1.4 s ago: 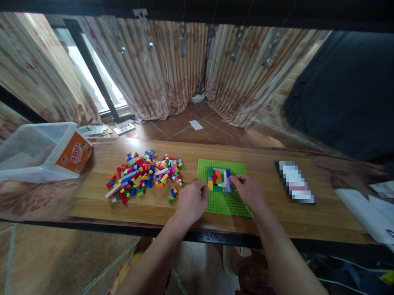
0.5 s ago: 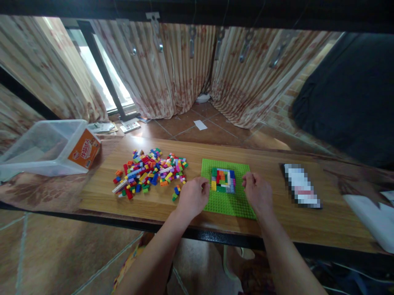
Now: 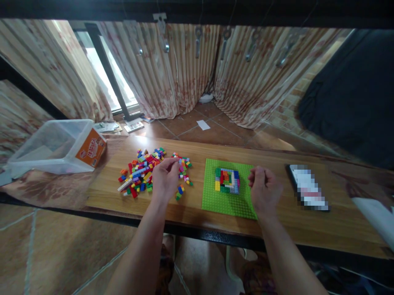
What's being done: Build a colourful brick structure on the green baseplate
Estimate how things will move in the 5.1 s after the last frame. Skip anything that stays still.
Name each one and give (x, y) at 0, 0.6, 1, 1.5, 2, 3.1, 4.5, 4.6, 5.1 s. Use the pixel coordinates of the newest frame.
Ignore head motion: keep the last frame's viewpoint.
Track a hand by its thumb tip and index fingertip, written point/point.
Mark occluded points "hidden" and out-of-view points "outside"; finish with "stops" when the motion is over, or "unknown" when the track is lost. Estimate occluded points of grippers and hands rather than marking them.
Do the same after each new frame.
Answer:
yellow brick: (178, 196) (178, 196) (178, 196) (178, 196) (178, 196) (168, 182) (175, 178) (176, 179) (178, 173)
left hand: (179, 164)/(182, 161) (166, 160)/(167, 157) (164, 160)/(166, 157) (163, 160)/(165, 157) (143, 158)/(144, 156) (170, 172)/(174, 174) (183, 173)/(183, 177) (184, 174)/(184, 179) (183, 171)/(181, 174)
right hand: (260, 168)/(250, 174) (195, 192)/(191, 192) (176, 202)/(175, 197) (188, 192)/(185, 191) (186, 190)/(186, 184) (177, 186)/(175, 183) (184, 175)/(184, 174) (182, 174)/(183, 179) (188, 172)/(187, 177)

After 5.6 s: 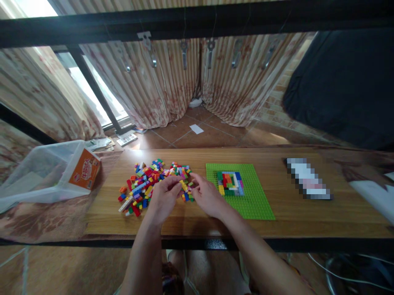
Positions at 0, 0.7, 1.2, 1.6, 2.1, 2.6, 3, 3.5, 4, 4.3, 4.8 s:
yellow brick: (184, 186) (236, 186) (243, 189) (244, 190) (212, 198) (195, 195) hidden hidden hidden (194, 195) (194, 195)
blue brick: (187, 197) (187, 197) (187, 197) (187, 197) (187, 197) (187, 197) (187, 197) (186, 196) (187, 191) (192, 192) (226, 186)
left hand: (186, 183)/(187, 180) (215, 191)/(218, 188) (215, 192)/(217, 188) (216, 193)/(219, 191) (183, 176)/(187, 174) (173, 178)/(177, 175) (174, 183)/(179, 186) (178, 190)/(179, 199) (179, 190)/(184, 196) (187, 188)/(193, 189) (208, 192)/(212, 194)
right hand: (194, 189)/(188, 175) (237, 188)/(233, 182) (246, 190)/(244, 185) (243, 190)/(243, 186) (214, 201)/(210, 195) (195, 200)/(191, 192) (188, 203)/(184, 194) (186, 200)/(183, 193) (188, 194)/(184, 193) (193, 192)/(188, 195) (228, 185)/(228, 195)

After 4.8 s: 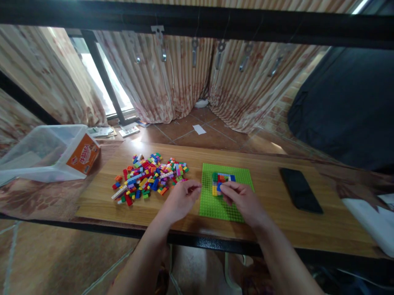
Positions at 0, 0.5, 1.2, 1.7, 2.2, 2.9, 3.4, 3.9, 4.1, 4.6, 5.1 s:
green baseplate with brick structure: (227, 191) (227, 191) (227, 191) (227, 191) (227, 191) (235, 191) (232, 191) stops
yellow brick: (187, 192) (187, 192) (187, 192) (187, 192) (187, 192) (187, 192) (187, 192) (187, 192) (187, 192) (187, 193) (190, 183)
blue brick: (219, 187) (236, 193) (235, 193) (236, 193) (235, 192) (239, 192) stops
left hand: (201, 190)/(205, 193) (216, 199)/(217, 192) (216, 200)/(217, 195) (217, 200)/(217, 193) (217, 198)/(217, 195) (230, 204)/(229, 202) (220, 199)/(221, 201) (172, 167)/(172, 164) (165, 166)/(166, 163) (168, 168)/(169, 166) (184, 178)/(186, 180)
right hand: (221, 186)/(220, 195) (238, 193)/(240, 202) (234, 191)/(237, 200) (232, 192)/(239, 199) (234, 187)/(237, 196) (243, 180)/(239, 186) (235, 185)/(236, 185) (232, 185)/(234, 184) (232, 180)/(236, 176) (186, 197)/(189, 196) (192, 187)/(192, 189)

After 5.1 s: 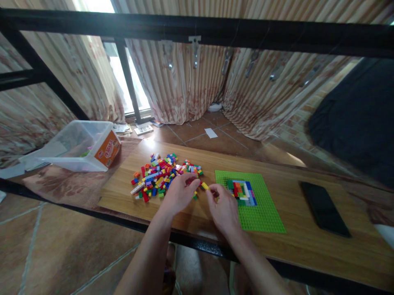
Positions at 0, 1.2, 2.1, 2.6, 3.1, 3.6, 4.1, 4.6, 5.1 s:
green baseplate with brick structure: (247, 199) (247, 199) (247, 199) (247, 199) (245, 199) (244, 199) (240, 207) stops
yellow brick: (205, 186) (245, 188) (245, 187) (247, 187) (256, 195) stops
left hand: (201, 181)/(202, 183) (217, 187)/(220, 185) (214, 187)/(217, 186) (193, 178)/(196, 178) (200, 186)/(203, 189) (221, 185)/(225, 187) (233, 191)/(238, 193) (236, 193)/(237, 196) (237, 193)/(237, 196)
right hand: (208, 191)/(207, 193) (246, 190)/(243, 189) (245, 187)/(242, 188) (245, 187)/(242, 188) (256, 184)/(251, 184) (251, 189)/(249, 186) (242, 205)/(243, 191) stops

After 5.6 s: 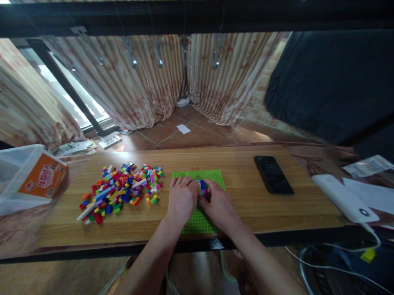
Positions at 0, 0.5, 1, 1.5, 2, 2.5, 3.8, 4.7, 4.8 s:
left hand: (196, 187)/(198, 188) (193, 187)/(196, 182) (193, 188)/(198, 189) (193, 186)/(199, 186) (192, 186)/(198, 186) (191, 186)/(198, 186) (191, 186)/(197, 184) (187, 185)/(190, 176) (188, 185)/(191, 176)
right hand: (202, 196)/(202, 181) (202, 195)/(203, 181) (202, 195)/(203, 181) (202, 196)/(203, 181) (202, 196)/(203, 181) (202, 196)/(202, 181) (200, 194)/(195, 191) (198, 194)/(194, 187) (198, 195)/(194, 187)

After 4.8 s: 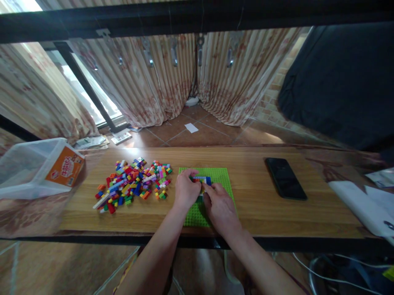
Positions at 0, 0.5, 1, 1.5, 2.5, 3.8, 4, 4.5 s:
left hand: (196, 183)/(199, 174) (197, 181)/(199, 174) (198, 180)/(198, 174) (184, 172)/(186, 169) (129, 169)/(132, 168) (128, 173)/(131, 170) stops
right hand: (206, 193)/(201, 185) (206, 193)/(202, 185) (206, 194)/(202, 185) (211, 187)/(207, 180) (174, 199)/(171, 195) (150, 200)/(152, 197) (152, 199)/(152, 199) (146, 202)/(142, 201)

